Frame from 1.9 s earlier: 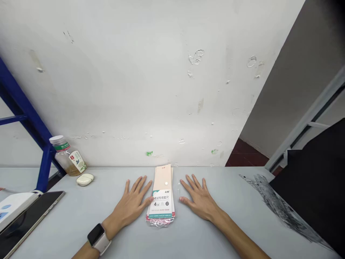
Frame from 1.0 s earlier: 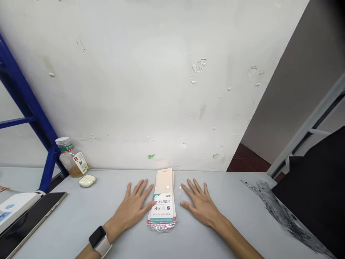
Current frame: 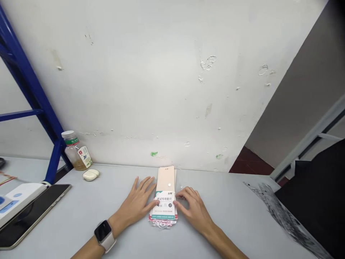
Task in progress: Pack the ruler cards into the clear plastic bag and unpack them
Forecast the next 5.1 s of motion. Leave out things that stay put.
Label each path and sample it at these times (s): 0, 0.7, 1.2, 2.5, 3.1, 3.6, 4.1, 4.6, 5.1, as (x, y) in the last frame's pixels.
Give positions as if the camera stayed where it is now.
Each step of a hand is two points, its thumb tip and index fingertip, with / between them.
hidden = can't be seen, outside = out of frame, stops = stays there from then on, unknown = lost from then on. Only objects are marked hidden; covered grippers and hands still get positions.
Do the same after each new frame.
teal and beige ruler card: (164, 194) (163, 193) (163, 189) (173, 196) (194, 194) (191, 195) stops
clear plastic bag: (165, 196) (164, 195) (164, 191) (165, 196) (139, 196) (139, 195) (138, 192) stops
left hand: (159, 202)/(161, 184) (158, 193)/(161, 187) (156, 191)/(157, 185) (160, 196)/(160, 184) (133, 184)/(137, 182) (141, 186)/(145, 184) (156, 206)/(161, 192) (158, 208)/(162, 191) (159, 201)/(160, 185)
right hand: (176, 201)/(176, 201) (179, 194)/(175, 197) (175, 200)/(171, 199) (183, 192)/(185, 200) (200, 187)/(208, 195) (199, 189)/(195, 186) (196, 190)/(191, 185) (176, 208)/(173, 201) (179, 205)/(176, 200)

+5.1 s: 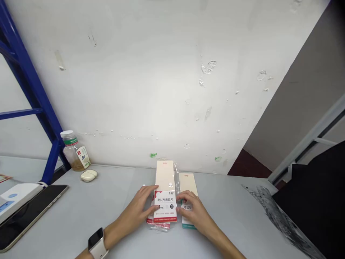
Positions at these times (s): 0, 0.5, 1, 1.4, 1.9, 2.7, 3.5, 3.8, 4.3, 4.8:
red and beige ruler card: (165, 191) (168, 200) (170, 200) (186, 191) (191, 198) stops
red and beige ruler card: hidden (155, 216) (155, 216) (155, 216) (155, 216) (165, 202) (164, 199) (163, 196) (164, 194) (167, 202)
clear plastic bag: (167, 193) (168, 202) (167, 201) (144, 200) (140, 200) (138, 194) hidden hidden hidden hidden
clear plastic bag: hidden hidden hidden (162, 211) (162, 211) (164, 205) (164, 201) (165, 198) (166, 196) (168, 203)
left hand: (157, 204)/(159, 187) (161, 206)/(160, 200) (160, 200)/(160, 191) (142, 184)/(142, 182) (142, 189)/(144, 185) (155, 208)/(160, 197) (155, 211)/(161, 199) (155, 209)/(159, 191) (154, 198)/(156, 187) (159, 200)/(156, 199)
right hand: (177, 208)/(175, 202) (179, 200)/(177, 206) (178, 199)/(180, 206) (193, 189)/(195, 198) (199, 195)/(201, 200) (165, 239)/(163, 220) (175, 210)/(171, 202) (173, 213)/(169, 196) (177, 211)/(173, 197) (176, 205)/(179, 211)

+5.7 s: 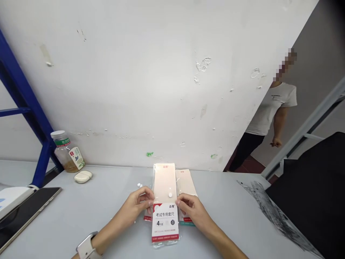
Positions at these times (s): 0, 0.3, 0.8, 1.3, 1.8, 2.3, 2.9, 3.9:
red and beige ruler card: (165, 202) (180, 189) (189, 196) (188, 196) (188, 196) stops
red and beige ruler card: (159, 196) (159, 196) (159, 196) (159, 196) (159, 196) (160, 196) (159, 193) (164, 205)
clear plastic bag: (164, 204) (151, 198) (133, 200) (138, 198) (138, 192) stops
clear plastic bag: hidden hidden (159, 198) (159, 198) (159, 198) (160, 198) (160, 194) (166, 206)
left hand: (156, 200)/(152, 202) (144, 188)/(141, 190) (127, 184)/(129, 185) (139, 190)/(137, 184) (147, 197)/(146, 186) (156, 228)/(161, 200) (158, 218)/(161, 198) (157, 200)/(155, 198)
right hand: (176, 199)/(178, 209) (189, 186)/(192, 196) (195, 191)/(205, 199) (194, 189)/(201, 201) (191, 188)/(192, 195) (171, 207)/(168, 202) (168, 210)/(164, 194) (175, 205)/(176, 212)

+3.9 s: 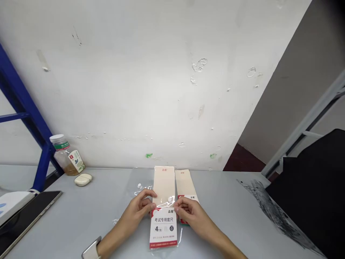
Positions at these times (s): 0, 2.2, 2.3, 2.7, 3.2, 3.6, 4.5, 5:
red and beige ruler card: (164, 206) (183, 194) (182, 194) stops
clear plastic bag: (165, 208) (147, 200) (148, 200) (155, 201) stops
left hand: (156, 202)/(155, 200) (140, 189)/(139, 185) unknown
right hand: (174, 207)/(176, 214) (192, 190)/(191, 190) (192, 191)/(189, 191) (189, 191)/(187, 191) (182, 204)/(182, 185) stops

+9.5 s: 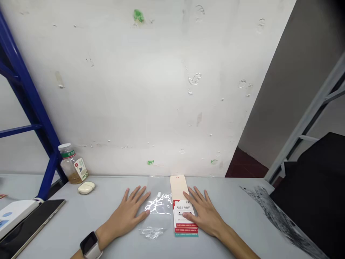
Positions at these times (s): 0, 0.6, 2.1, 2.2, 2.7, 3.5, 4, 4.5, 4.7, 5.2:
red and beige ruler card: (182, 201) (182, 201) (185, 201) (186, 202) (187, 203) (185, 198) (175, 212) (172, 207) (175, 208) (170, 205)
left hand: (147, 212)/(152, 192) (147, 212)/(152, 193) (155, 197)/(158, 194) (156, 195)/(157, 196) (159, 196)/(161, 199) (158, 199)/(161, 199) (154, 195)/(157, 198) (159, 199)/(162, 201) (158, 198)/(159, 200) (160, 200)/(162, 203)

